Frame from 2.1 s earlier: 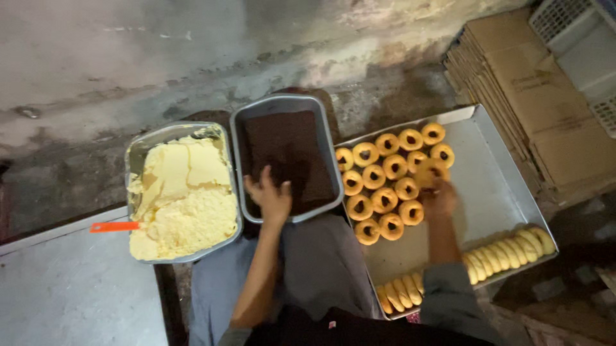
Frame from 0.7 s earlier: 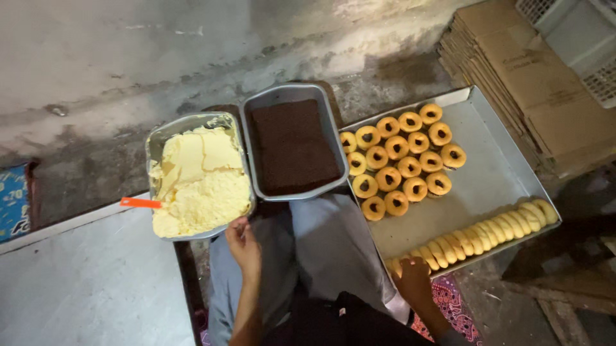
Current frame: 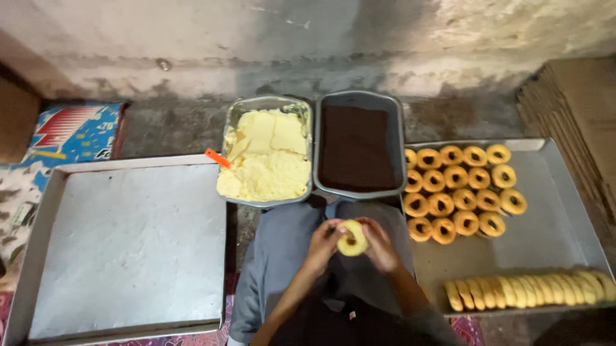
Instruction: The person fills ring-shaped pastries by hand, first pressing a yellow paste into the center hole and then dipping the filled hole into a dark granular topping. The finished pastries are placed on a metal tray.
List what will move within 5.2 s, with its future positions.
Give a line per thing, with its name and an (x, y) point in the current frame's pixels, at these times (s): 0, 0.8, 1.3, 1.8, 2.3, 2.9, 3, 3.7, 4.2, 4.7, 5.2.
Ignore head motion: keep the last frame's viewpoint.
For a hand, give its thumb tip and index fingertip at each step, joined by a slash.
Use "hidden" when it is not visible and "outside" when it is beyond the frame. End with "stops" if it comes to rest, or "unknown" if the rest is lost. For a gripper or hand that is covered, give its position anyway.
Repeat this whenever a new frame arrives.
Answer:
ring doughnut: (352, 238) (277, 172) (279, 176) (259, 204) (348, 173) (372, 168) (368, 159) (488, 212) (517, 230) stops
ring doughnut: (346, 235) (254, 224) (254, 220) (257, 217) (323, 194) (343, 154) (347, 159) (490, 214) (519, 232) hidden hidden
ring doughnut: hidden hidden hidden hidden hidden hidden hidden hidden hidden (463, 293) (459, 259)
ring doughnut: hidden hidden hidden hidden hidden hidden hidden hidden hidden (454, 293) (453, 260)
left hand: (342, 230)/(343, 225) (236, 220)/(247, 213) (237, 221)/(248, 210) (242, 217)/(253, 205) (310, 192)/(318, 189) (339, 155)/(343, 152) (336, 161)/(343, 155) (345, 164)/(349, 166) (352, 169)/(350, 158) (356, 187)/(356, 178) (362, 217)/(364, 212)
right hand: (365, 229)/(358, 221) (273, 178)/(266, 170) (274, 183)/(267, 176) (260, 210)/(255, 201) (347, 174)/(347, 167) (381, 167)/(379, 157) (376, 162)/(376, 152) (501, 212)/(497, 209) (522, 221)/(525, 230) (444, 293)/(459, 281) (451, 257)/(470, 254)

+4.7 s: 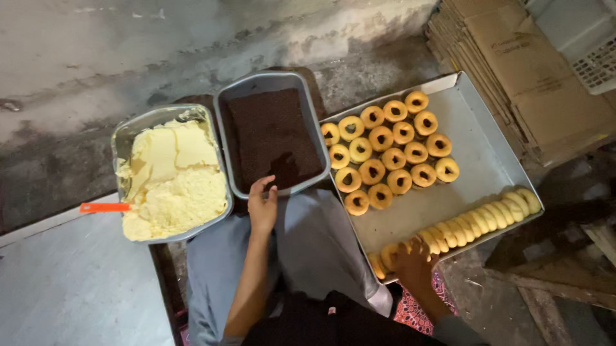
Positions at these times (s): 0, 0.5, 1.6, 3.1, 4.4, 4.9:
ring doughnut: (409, 252) (394, 227) (168, 258) (280, 162) (384, 194) (390, 222)
ring doughnut: (401, 255) (389, 230) (178, 266) (245, 184) (381, 199) (389, 226)
left hand: (274, 188)/(271, 179) (288, 219)/(290, 212) (157, 269)/(170, 251) (238, 186)/(247, 187) (262, 184)/(252, 174) (355, 237)/(355, 234)
right hand: (393, 257)/(404, 242) (387, 228)/(403, 220) (179, 267)/(167, 262) (278, 168)/(273, 160) (389, 196)/(388, 189) (389, 219)/(391, 210)

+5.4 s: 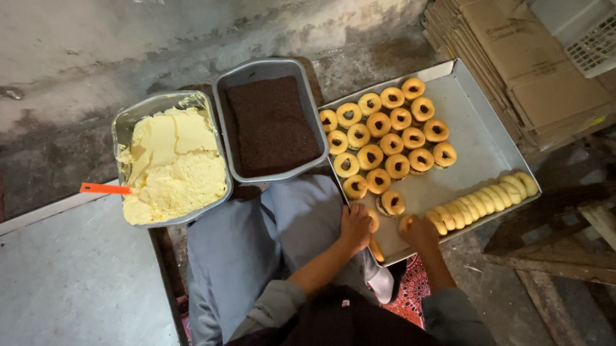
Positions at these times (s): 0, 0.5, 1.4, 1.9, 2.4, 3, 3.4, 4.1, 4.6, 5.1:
ring doughnut: (408, 226) (355, 205) (167, 240) (166, 236) (257, 158) (292, 147) (268, 140) (416, 215) (377, 213) (371, 212)
ring doughnut: (369, 221) (324, 212) (182, 245) (186, 243) (228, 203) (260, 142) (268, 152) (415, 221) (376, 219) hidden
ring doughnut: (375, 250) (375, 250) hidden hidden hidden hidden hidden (378, 251) (378, 276) (315, 224)
left hand: (370, 233)/(367, 222) (311, 202)/(325, 201) (161, 251)/(173, 233) (159, 250)/(176, 233) (207, 207)/(217, 197) (254, 143)/(257, 145) (258, 152)/(267, 144) (388, 267)/(387, 254) (378, 278)/(375, 274) (299, 215)/(314, 214)
right hand: (402, 221)/(410, 211) (359, 212)/(364, 200) (181, 250)/(169, 244) (174, 247)/(163, 242) (256, 170)/(251, 161) (297, 141)/(292, 132) (270, 139)/(277, 122) (423, 212)/(420, 205) (383, 212)/(381, 207) (424, 215)/(456, 207)

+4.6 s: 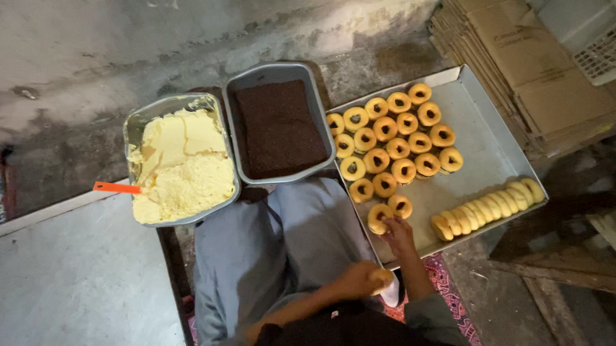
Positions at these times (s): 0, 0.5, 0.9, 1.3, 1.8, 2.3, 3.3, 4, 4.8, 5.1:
ring doughnut: (381, 281) (320, 227) (267, 234) (224, 260) (187, 251) (180, 250) (215, 213) (273, 152) (417, 176) (416, 197)
ring doughnut: (442, 228) (441, 227) (392, 202) (353, 170) (186, 247) (167, 243) (222, 189) (284, 142) (417, 171) (416, 193)
ring doughnut: (451, 224) (450, 224) (401, 200) (352, 174) stops
left hand: (381, 283)/(378, 279) (303, 219)/(317, 218) (247, 231)/(261, 228) (204, 262)/(217, 254) (178, 253)/(191, 238) (165, 252)/(176, 237) (200, 222)/(211, 209) (262, 154)/(272, 151) (282, 157)/(261, 141) (336, 168)/(337, 163)
right hand: (386, 217)/(384, 213) (427, 221)/(459, 214) (395, 197)/(412, 196) (357, 166)/(371, 160) (188, 258)/(189, 246) (181, 254)/(173, 249) (232, 192)/(229, 188) (292, 149)/(289, 139) (414, 179)/(417, 175) (419, 192)/(425, 198)

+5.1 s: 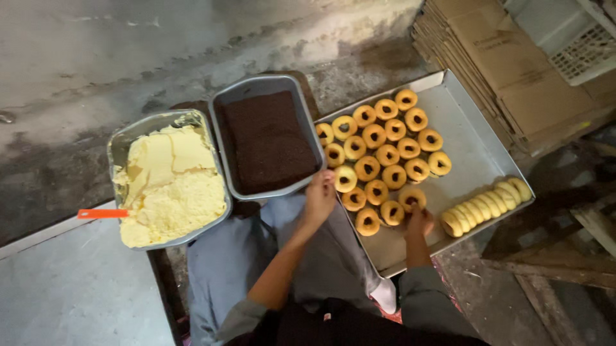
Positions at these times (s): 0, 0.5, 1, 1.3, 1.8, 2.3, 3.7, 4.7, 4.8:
ring doughnut: (344, 179) (341, 182) (309, 210) (217, 253) (177, 269) (178, 271) (260, 190) (272, 168) (298, 168)
ring doughnut: (451, 224) (448, 222) (319, 203) (214, 224) (168, 264) (167, 264) (280, 177) (273, 156) (299, 161)
left hand: (330, 179)/(331, 174) (343, 187)/(331, 179) (294, 205)/(298, 202) (192, 256)/(207, 247) (154, 279)/(167, 259) (152, 278)/(165, 261) (252, 188)/(257, 192) (262, 167)/(270, 158) (272, 169)/(276, 161)
right hand: (414, 198)/(421, 203) (439, 222)/(451, 214) (324, 216)/(328, 203) (216, 241)/(211, 228) (175, 275)/(161, 272) (175, 270)/(162, 269) (278, 173)/(276, 169) (283, 159)/(285, 153) (310, 165)/(306, 158)

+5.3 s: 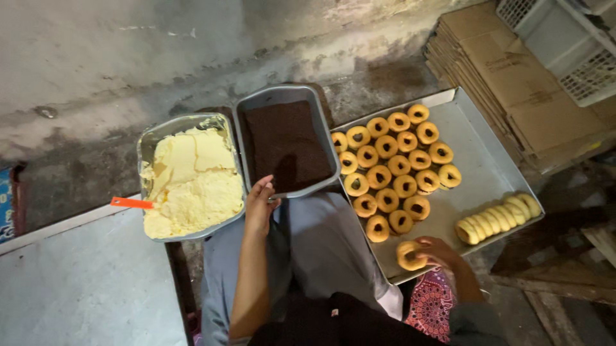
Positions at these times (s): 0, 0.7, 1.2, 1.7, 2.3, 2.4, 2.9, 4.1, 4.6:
ring doughnut: (411, 255) (389, 257) (389, 257) hidden hidden hidden hidden hidden hidden
ring doughnut: (467, 232) (465, 235) (282, 244) (199, 261) (196, 261) (193, 260) (182, 270) (238, 223) (280, 173)
ring doughnut: (476, 228) (474, 231) (301, 222) (189, 228) (185, 225) (194, 217) (165, 266) (250, 188) (306, 164)
left hand: (271, 186)/(272, 177) (262, 205)/(262, 197) (268, 228)/(285, 223) (188, 264)/(200, 250) (188, 263)/(195, 250) (188, 265)/(194, 251) (170, 267)/(185, 249) (229, 222)/(238, 212) (281, 175)/(279, 173)
right hand: (413, 251)/(411, 239) (454, 229)/(477, 217) (302, 218)/(302, 205) (204, 235)/(195, 230) (200, 233)/(192, 232) (205, 223)/(198, 220) (195, 268)/(174, 255) (262, 193)/(258, 187) (321, 159)/(315, 155)

